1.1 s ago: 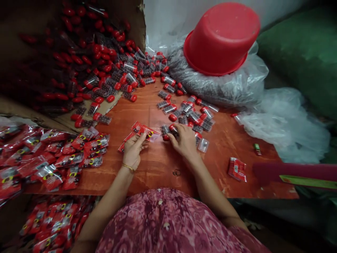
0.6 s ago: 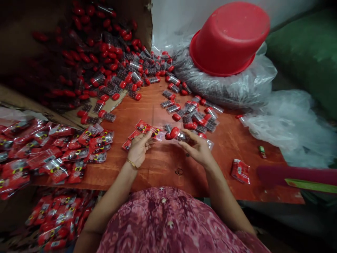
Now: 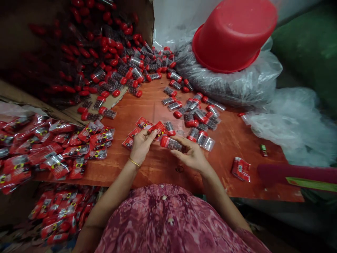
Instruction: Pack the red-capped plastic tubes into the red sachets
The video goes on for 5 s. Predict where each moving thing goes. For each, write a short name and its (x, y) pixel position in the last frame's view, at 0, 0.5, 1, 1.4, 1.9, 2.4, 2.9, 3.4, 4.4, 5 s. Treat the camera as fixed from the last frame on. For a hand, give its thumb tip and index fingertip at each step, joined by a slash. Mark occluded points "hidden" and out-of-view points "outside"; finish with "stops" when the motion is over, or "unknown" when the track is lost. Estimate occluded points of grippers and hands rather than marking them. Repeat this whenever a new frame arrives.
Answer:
red printed sachet: (157, 129) (155, 133) (157, 127) (154, 127) (151, 121) (151, 126) (149, 129) (147, 130) (152, 134) (153, 131)
red-capped clear plastic tube: (172, 144) (171, 147) (168, 142) (165, 139) (163, 137) (164, 143) (163, 144) (171, 146) (163, 144) (160, 135)
left hand: (159, 131)/(159, 132) (156, 127)/(157, 130) (164, 133)/(159, 131) (159, 132)/(154, 134) (155, 127)/(155, 130) (156, 130)/(154, 135) (151, 131)/(148, 136) (145, 131)/(144, 135) (158, 140)/(155, 138) (159, 136)/(158, 136)
right hand: (171, 150)/(168, 137) (172, 154)/(169, 141) (165, 148)/(165, 136) (163, 144)/(163, 135) (161, 143)/(161, 134) (165, 147)/(165, 138) (163, 134)/(162, 138) (167, 152)/(169, 141) (162, 149)/(164, 140) (161, 142)/(160, 131)

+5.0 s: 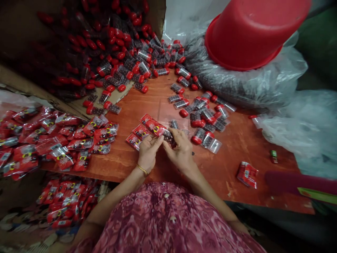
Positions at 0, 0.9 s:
red printed sachet: (158, 129) (85, 134)
left hand: (165, 135)/(163, 134) (93, 131)/(106, 136)
right hand: (165, 140)/(165, 129) (157, 131)/(158, 133)

